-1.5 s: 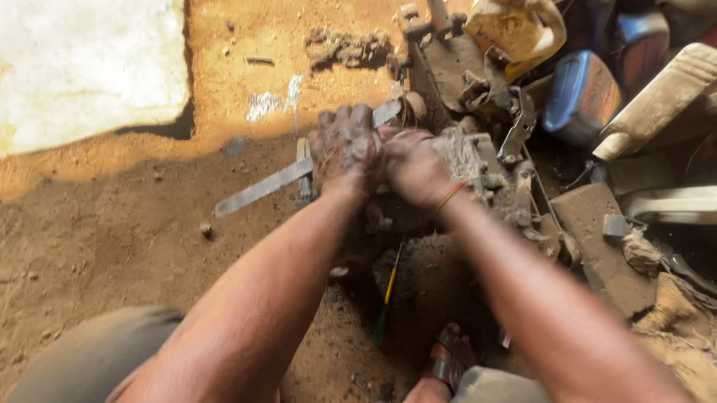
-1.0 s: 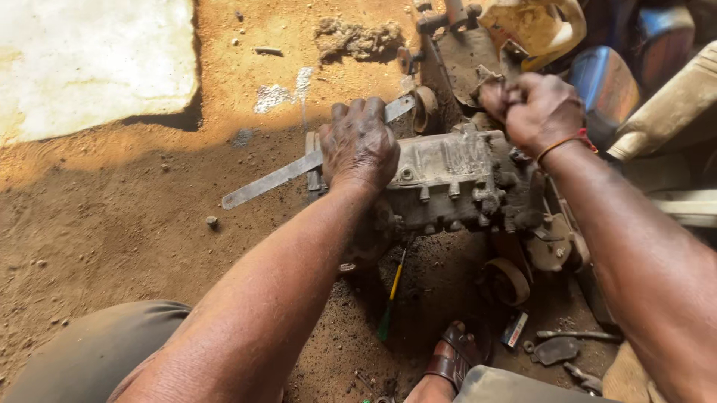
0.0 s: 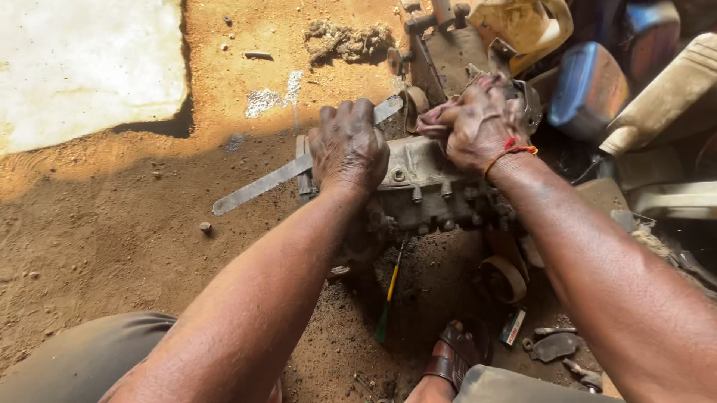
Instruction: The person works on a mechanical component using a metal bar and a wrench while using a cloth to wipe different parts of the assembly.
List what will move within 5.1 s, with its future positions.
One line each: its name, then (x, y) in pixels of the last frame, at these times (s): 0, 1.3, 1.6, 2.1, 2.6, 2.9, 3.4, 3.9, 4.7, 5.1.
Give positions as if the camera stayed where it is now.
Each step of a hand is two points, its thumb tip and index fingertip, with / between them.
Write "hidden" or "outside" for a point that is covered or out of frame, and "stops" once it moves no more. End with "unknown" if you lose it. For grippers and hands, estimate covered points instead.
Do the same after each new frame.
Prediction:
dirty pink cloth: (457, 106) (454, 138) (453, 139) (442, 148) (405, 140) (460, 123) (398, 150) (493, 116) (450, 138) (478, 181)
left hand: (367, 128)/(367, 122) (369, 131)/(367, 122) (369, 123)/(372, 119) (371, 122)/(370, 119) (369, 120)/(369, 119) (370, 124)/(368, 118) (382, 129)/(370, 122) (371, 124)/(373, 122) (371, 123)/(370, 118) (374, 128)/(374, 125)
right hand: (447, 116)/(420, 125) (454, 144)/(438, 143) (446, 166)/(438, 155) (436, 175)/(428, 163) (392, 178)/(378, 156) (447, 136)/(460, 148) (401, 163)/(409, 150) (491, 134)/(453, 115) (423, 172)/(408, 164) (487, 185)/(483, 168)

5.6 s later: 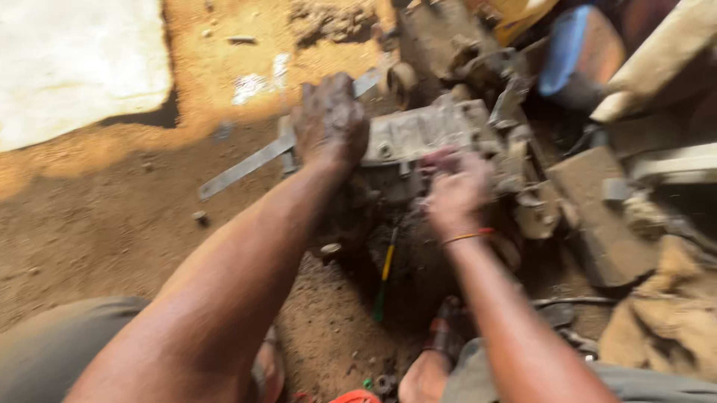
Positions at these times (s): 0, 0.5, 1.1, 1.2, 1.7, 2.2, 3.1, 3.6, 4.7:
flat metal bar: (285, 142) (289, 141) (296, 141) (292, 141) (372, 139) (445, 157) (510, 216) (468, 281) (430, 267)
dirty pink cloth: (441, 163) (407, 178) (434, 261) (447, 238) (467, 150) (428, 107) (361, 122) (334, 119) (330, 112)
left hand: (356, 99)/(358, 99) (355, 98)/(355, 94) (361, 100)/(361, 94) (360, 102)/(359, 95) (459, 130)/(465, 115) (542, 166)/(524, 111) (362, 148)/(348, 129) (354, 175)/(359, 124) (356, 177)/(365, 110)
right hand: (445, 179)/(449, 167) (397, 203)/(392, 180) (420, 234)/(433, 221) (436, 213)/(455, 190) (466, 175)/(464, 137) (475, 155)/(439, 127) (509, 156)/(498, 154) (441, 234)/(442, 198) (424, 221)/(436, 188)

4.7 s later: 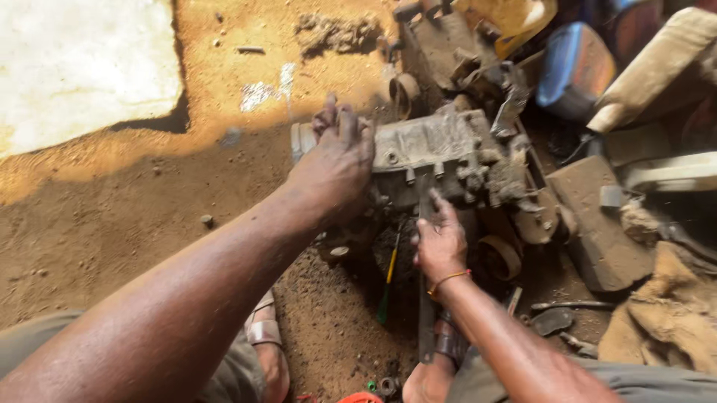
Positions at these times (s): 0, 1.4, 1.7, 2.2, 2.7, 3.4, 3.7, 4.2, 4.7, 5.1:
flat metal bar: (426, 269) (429, 220) (425, 218) (417, 231) (408, 238) (417, 214) (414, 216) (410, 219) (418, 228) (429, 310)
dirty pink cloth: (330, 116) (333, 107) (332, 101) (333, 107) stops
left hand: (355, 180)/(364, 115) (365, 184)/(360, 126) (360, 178)/(368, 117) (365, 181)/(370, 111) (368, 195)/(364, 113) (366, 186)/(368, 111) (360, 178)/(367, 112) (355, 170)/(364, 113) (362, 182)/(367, 116) (360, 171)/(374, 110)
right hand: (419, 224)/(431, 191) (435, 242)/(434, 205) (439, 246)/(427, 205) (421, 248)/(423, 213) (411, 254)/(412, 221) (426, 237)/(418, 200) (438, 241)/(417, 208) (437, 243)/(416, 207) (419, 227)/(423, 217) (409, 229)/(409, 218)

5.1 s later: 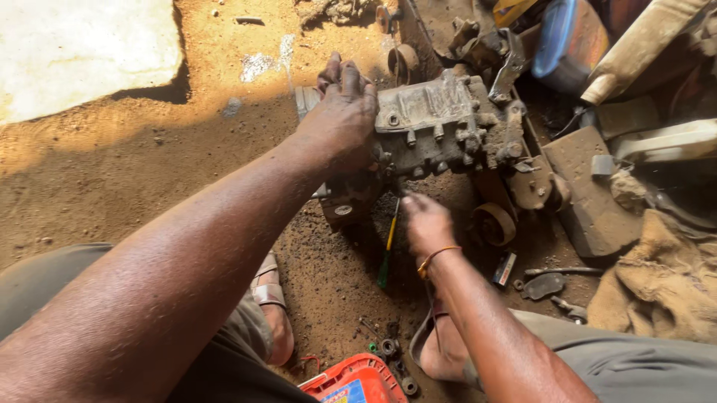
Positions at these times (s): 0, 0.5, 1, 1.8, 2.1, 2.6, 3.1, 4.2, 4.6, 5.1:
flat metal bar: (426, 278) (423, 276) (412, 269) (413, 194) (412, 192) (411, 193) (402, 197) (405, 180) (404, 175) (401, 171)
dirty pink cloth: (332, 74) (327, 71) (327, 74) (329, 71) (330, 74) (326, 76) (331, 73) (342, 63) stops
left hand: (358, 136)/(371, 75) (362, 155)/(361, 76) (354, 145)/(366, 78) (367, 158)/(363, 78) (364, 153)/(358, 84) (355, 151)/(364, 80) (364, 148)/(366, 75) (373, 161)/(378, 68) (370, 157)/(372, 73) (369, 158)/(371, 65)
right hand: (405, 199)/(405, 190) (406, 197)/(407, 189) (415, 197)/(413, 187) (413, 198)/(412, 189) (410, 201)/(411, 191) (415, 201)/(416, 193) (410, 204)/(410, 195) (415, 189)/(415, 185) (416, 184)/(414, 181) (414, 181)/(411, 178)

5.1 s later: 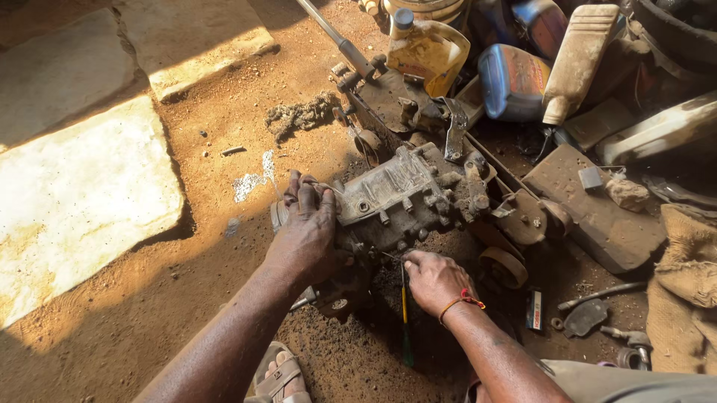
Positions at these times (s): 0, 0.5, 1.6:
flat metal bar: (393, 257) (391, 259) (408, 261)

